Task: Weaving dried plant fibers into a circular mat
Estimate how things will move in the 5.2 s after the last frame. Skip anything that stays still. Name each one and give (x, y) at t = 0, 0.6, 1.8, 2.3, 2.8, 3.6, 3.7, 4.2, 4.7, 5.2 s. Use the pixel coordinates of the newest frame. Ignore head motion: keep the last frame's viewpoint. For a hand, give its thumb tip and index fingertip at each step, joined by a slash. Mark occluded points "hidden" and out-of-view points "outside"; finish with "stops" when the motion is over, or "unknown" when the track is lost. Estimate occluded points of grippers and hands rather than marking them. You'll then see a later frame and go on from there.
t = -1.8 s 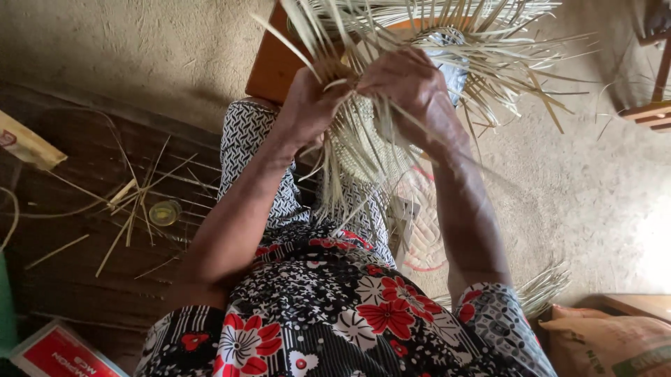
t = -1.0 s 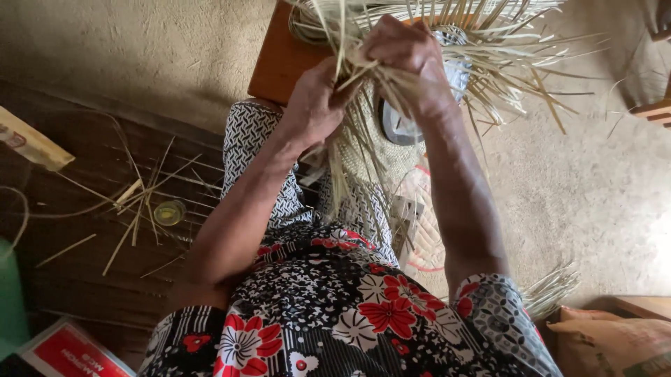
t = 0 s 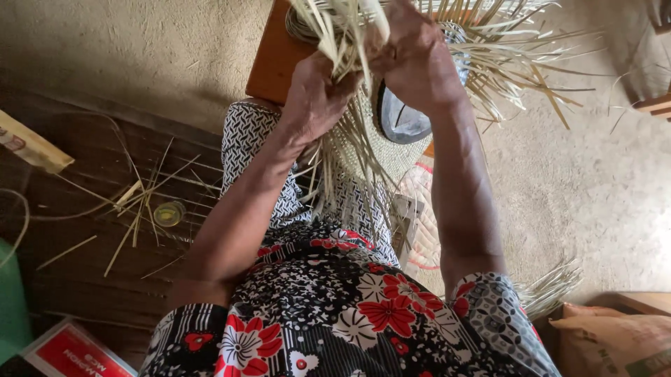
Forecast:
left hand: (357, 73)/(357, 64) (364, 69)/(370, 57) (375, 63)/(373, 72) (374, 66)/(377, 62) (378, 61)/(369, 70) (370, 62)/(348, 76) (363, 55)/(347, 70) (341, 89)/(320, 114) (143, 140)/(152, 138) (151, 220)/(147, 246)
right hand: (367, 42)/(366, 57) (368, 43)/(364, 45) (370, 63)/(375, 65) (370, 42)/(379, 46) (378, 104)/(381, 115) (349, 175)/(352, 165) (330, 168)/(341, 179) (352, 166)/(346, 167) (438, 136)/(426, 151) (433, 122)/(427, 144)

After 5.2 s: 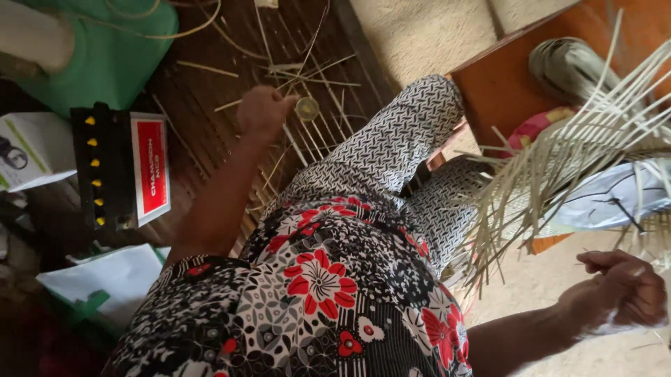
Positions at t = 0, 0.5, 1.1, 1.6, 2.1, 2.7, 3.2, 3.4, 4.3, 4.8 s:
partly woven straw mat with loose fiber ends: (577, 157) (577, 157) (577, 157) (577, 157) (577, 157) (577, 157) (577, 157) (577, 157) (566, 174) (566, 171)
single long dried fiber strand: (262, 94) (280, 86) (400, 134) (550, 177) (530, 146) (643, 194) (590, 163) (631, 176) (623, 161) (626, 158)
left hand: (295, 96)/(275, 112) (290, 94)/(278, 99) (479, 167)/(497, 164) (481, 147)/(477, 150) (448, 111)/(440, 108) (557, 175)/(552, 183) (458, 126)/(455, 124) (560, 169)/(558, 169) (570, 153)/(558, 155) (570, 147)/(580, 155)
right hand: (632, 260)/(605, 270) (622, 270)/(602, 272) (539, 233)/(548, 215) outside outside outside outside outside (651, 161)/(638, 169) (656, 162)/(641, 176)

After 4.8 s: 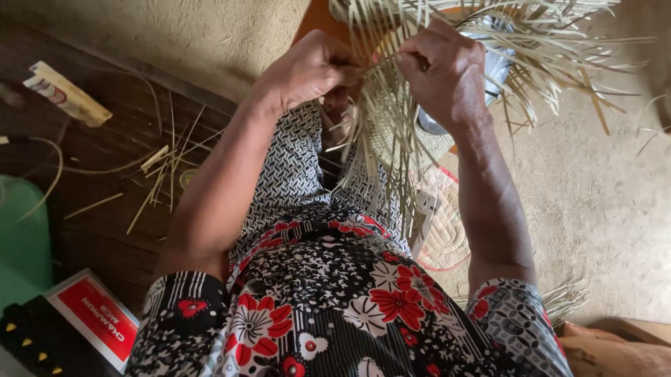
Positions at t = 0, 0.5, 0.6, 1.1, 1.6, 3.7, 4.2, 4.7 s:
partly woven straw mat with loose fiber ends: (411, 86) (414, 85) (420, 82) (423, 79) (419, 84) stops
single long dried fiber strand: (383, 61) (384, 63) (398, 56) hidden hidden hidden hidden hidden
left hand: (354, 79)/(365, 79) (366, 75)/(358, 87) (358, 76)/(354, 89) (358, 79)/(363, 83) (365, 81)/(360, 98) (382, 67)/(375, 74) (384, 61)/(386, 71) (388, 58)/(387, 53)
right hand: (410, 46)/(410, 63) (409, 48)/(411, 63) (440, 32)/(438, 44) (380, 81)/(369, 66) (379, 45)/(388, 70) (380, 64)/(388, 72) (427, 60)/(405, 43) (388, 41)/(395, 33)

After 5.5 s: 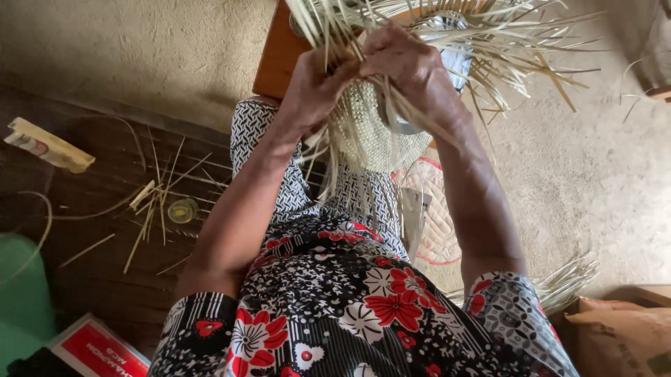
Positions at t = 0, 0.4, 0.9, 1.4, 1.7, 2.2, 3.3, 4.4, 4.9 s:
left hand: (355, 68)/(348, 85) (359, 63)/(355, 69) (360, 69)/(361, 61) (360, 59)/(363, 70) (363, 57)/(365, 60) (370, 58)/(369, 66) (374, 57)/(371, 66) (383, 44)/(374, 52) (386, 42)/(380, 40)
right hand: (355, 65)/(364, 77) (379, 35)/(385, 15) (351, 56)/(367, 52) (371, 42)/(378, 59) (368, 41)/(378, 23) (376, 30)/(372, 34) (376, 32)/(380, 50) (409, 27)/(412, 36) (397, 72)/(394, 84)

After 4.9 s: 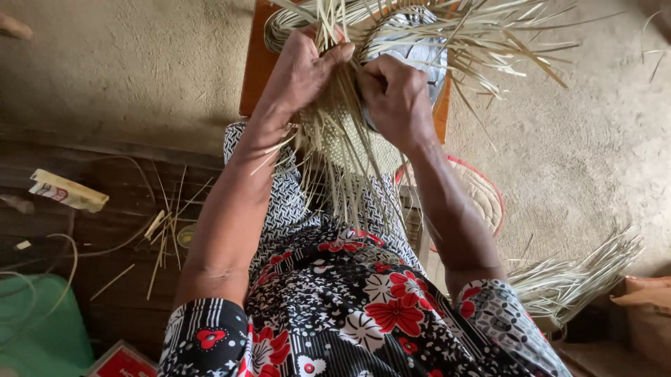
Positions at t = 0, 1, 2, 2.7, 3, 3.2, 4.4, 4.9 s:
partly woven straw mat with loose fiber ends: (363, 88) (380, 81) (371, 81) (366, 97) (366, 95) (361, 96) (365, 97) (371, 94)
left hand: (349, 49)/(346, 47) (355, 62)/(351, 70) (349, 58)/(331, 63) (314, 108)/(306, 114) (273, 130)/(267, 140) (304, 107)/(301, 120) (305, 108)/(307, 116) (301, 109)/(295, 126)
right hand: (366, 75)/(365, 88) (426, 187)/(424, 186) (553, 177)/(542, 168) (324, 86)/(328, 99) (350, 47)/(358, 66) (335, 65)/(339, 78) (348, 74)/(371, 73) (309, 94)/(310, 98)

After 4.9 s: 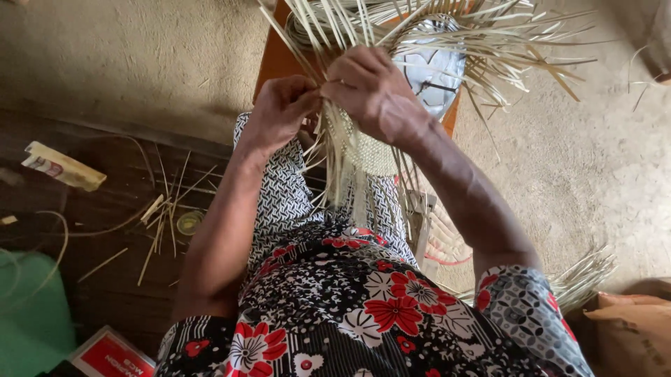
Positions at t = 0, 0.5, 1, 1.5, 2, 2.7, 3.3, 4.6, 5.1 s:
left hand: (317, 98)/(309, 115) (321, 94)/(330, 92) (320, 95)/(327, 98) (329, 93)/(322, 79) (327, 92)/(324, 100) (339, 90)/(346, 66) (329, 85)/(337, 67) (343, 73)/(344, 89) (346, 66)/(349, 60)
right hand: (328, 83)/(329, 88) (326, 64)/(332, 81) (335, 69)/(342, 94) (325, 61)/(328, 78) (332, 66)/(335, 77) (331, 53)/(327, 61) (322, 57)/(329, 58) (347, 63)/(356, 70) (342, 48)/(352, 49)

